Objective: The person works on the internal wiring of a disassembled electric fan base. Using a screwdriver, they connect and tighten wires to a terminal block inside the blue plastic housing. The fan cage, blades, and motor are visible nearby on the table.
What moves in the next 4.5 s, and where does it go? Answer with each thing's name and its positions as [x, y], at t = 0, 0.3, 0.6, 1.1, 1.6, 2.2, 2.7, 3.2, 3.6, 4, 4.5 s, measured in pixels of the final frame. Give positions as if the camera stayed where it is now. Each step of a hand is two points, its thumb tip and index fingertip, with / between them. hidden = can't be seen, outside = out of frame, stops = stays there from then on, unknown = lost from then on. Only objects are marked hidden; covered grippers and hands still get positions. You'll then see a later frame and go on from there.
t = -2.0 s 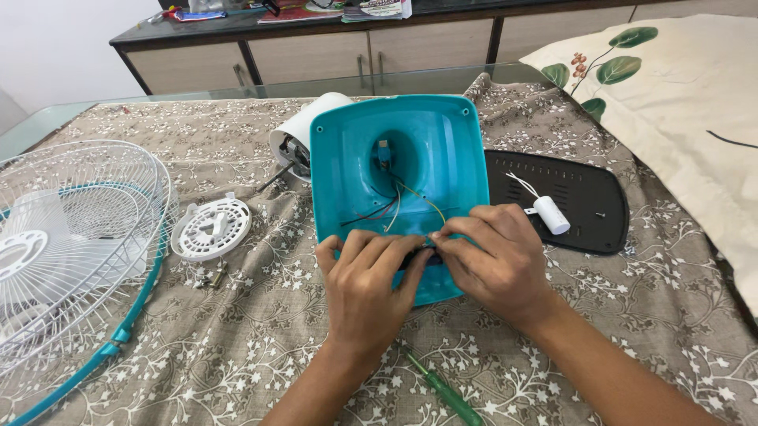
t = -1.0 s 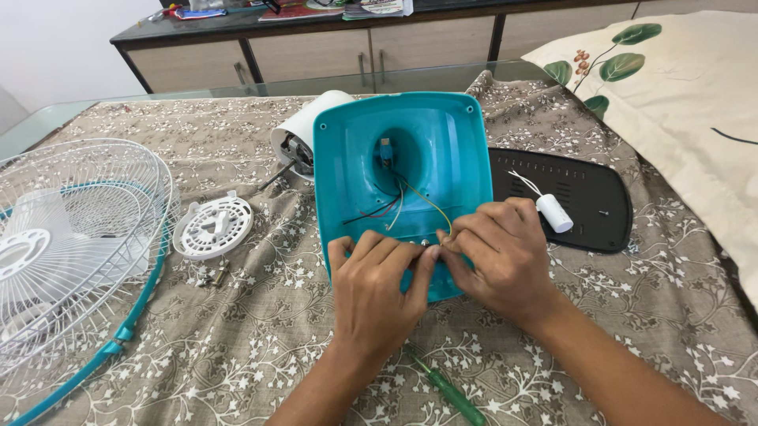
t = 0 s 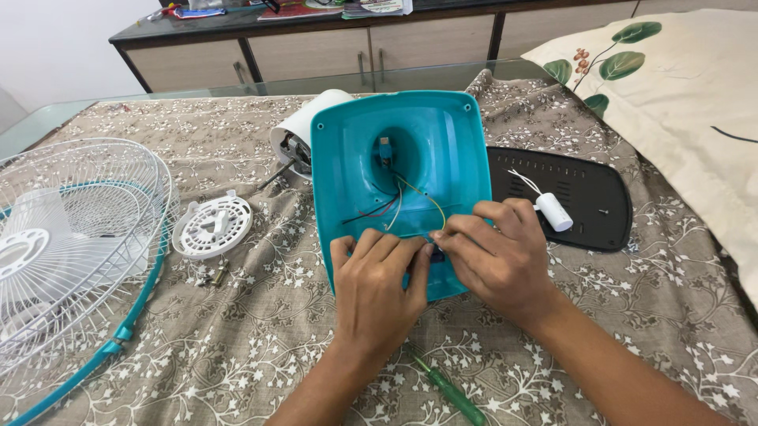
yellow wire: [430, 200] [433, 202] [426, 198] [422, 203] [410, 209] [414, 210] [418, 209] [417, 209] [417, 210] [415, 210] [406, 210]
left hand: [428, 250]/[423, 246] [424, 250]/[421, 249] [418, 247]/[414, 241] [418, 253]/[411, 230] [419, 255]/[414, 239] [418, 254]/[415, 237] stops
right hand: [441, 243]/[442, 238] [441, 238]/[452, 234] [427, 234]/[439, 232] [429, 235]/[435, 220] [426, 245]/[428, 233] [427, 244]/[429, 233] [432, 243]/[433, 232] [432, 242]/[431, 231] [431, 243]/[430, 231] [431, 244]/[430, 233] [431, 249]/[431, 239]

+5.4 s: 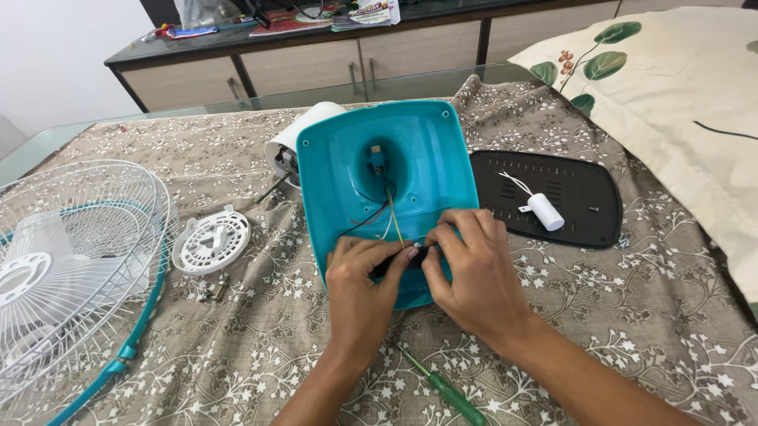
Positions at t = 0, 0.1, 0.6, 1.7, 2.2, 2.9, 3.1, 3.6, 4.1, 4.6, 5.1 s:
yellow wire: [394, 218] [396, 218] [395, 218] [399, 219] [400, 218] [403, 210] [403, 209] [409, 211] [412, 208] [401, 209] [401, 211]

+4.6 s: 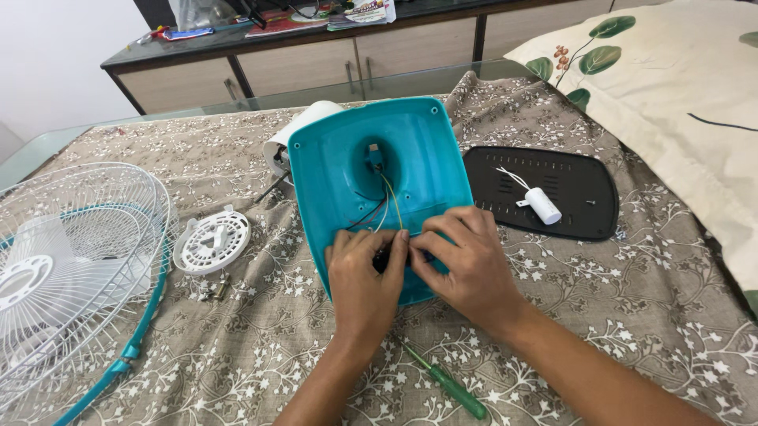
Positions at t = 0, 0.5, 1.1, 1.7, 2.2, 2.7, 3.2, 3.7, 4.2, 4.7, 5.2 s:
white wire: [384, 214] [384, 214] [384, 214] [384, 214] [384, 214] [384, 214] [384, 214] [381, 215] [394, 208] [399, 208] [402, 208]
left hand: [407, 237]/[400, 243] [406, 238]/[400, 242] [405, 238]/[401, 241] [405, 238]/[401, 240] [404, 237]/[403, 239] [397, 240]/[397, 233] [369, 252]/[363, 237] [384, 239]/[372, 228] [393, 245]/[398, 233] [403, 254]/[398, 244] [400, 261]/[396, 246]
right hand: [412, 255]/[417, 245] [425, 257]/[425, 235] [419, 262]/[417, 244] [420, 264]/[422, 237] [415, 269]/[413, 245] [462, 232]/[461, 218] [452, 243]/[449, 235] [420, 264]/[415, 251] [409, 260]/[410, 233] [417, 256]/[413, 241] [413, 256]/[411, 240]

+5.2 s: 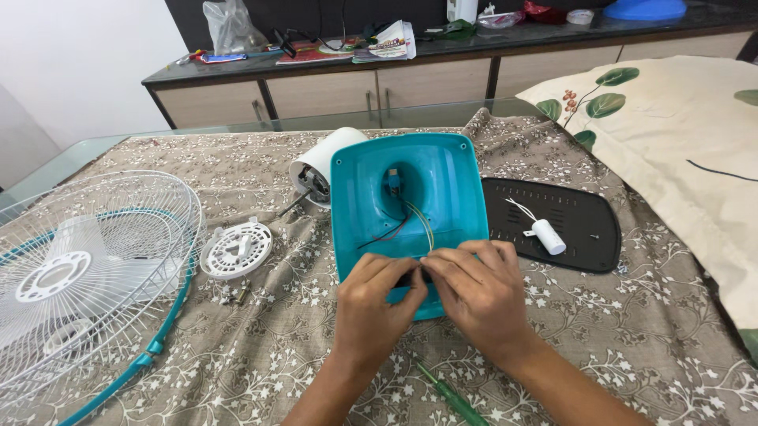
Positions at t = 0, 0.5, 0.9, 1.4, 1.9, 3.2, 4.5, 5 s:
left hand: [417, 277]/[415, 263] [417, 274]/[412, 262] [416, 272]/[410, 266] [420, 270]/[412, 255] [420, 270]/[414, 263] [418, 272]/[411, 268] [378, 259]/[374, 254] [383, 253]/[372, 228]
right hand: [430, 274]/[429, 258] [429, 270]/[428, 257] [429, 270]/[430, 256] [431, 268]/[432, 254] [429, 269]/[431, 254] [429, 272]/[428, 257] [427, 270]/[427, 256] [410, 238]/[410, 227]

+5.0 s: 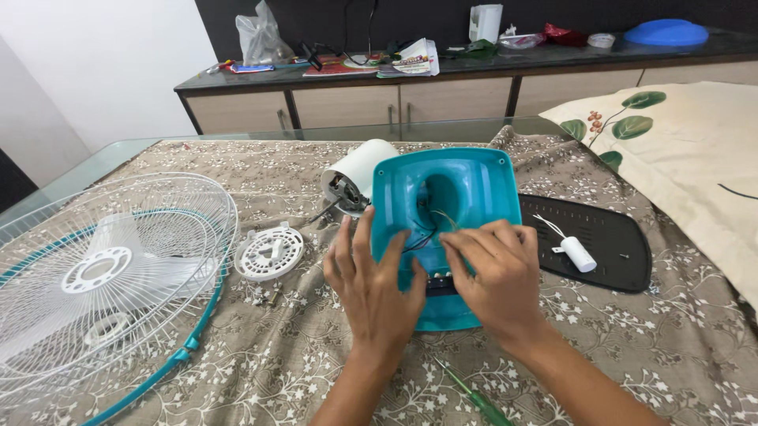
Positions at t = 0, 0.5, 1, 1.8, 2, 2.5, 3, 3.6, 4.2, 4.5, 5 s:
red wire: [426, 241] [421, 244] [429, 245] [456, 237] stops
left hand: [414, 261]/[404, 236] [413, 253]/[408, 245] [425, 258]/[409, 254] [440, 273]/[435, 253] [466, 283]/[461, 257] [447, 271]/[437, 266] [451, 274]/[443, 268] [444, 274]/[439, 268] [446, 282]/[443, 266] [445, 283]/[444, 277] [442, 283]/[444, 277]
right hand: [442, 246]/[444, 236] [431, 250]/[432, 239] [436, 259]/[439, 246] [475, 273]/[472, 260] [476, 276]/[473, 259] [478, 277]/[466, 261] [469, 283]/[462, 266] [466, 278]/[457, 264] [473, 282]/[465, 268] [471, 281]/[468, 269] [467, 282]/[465, 269]

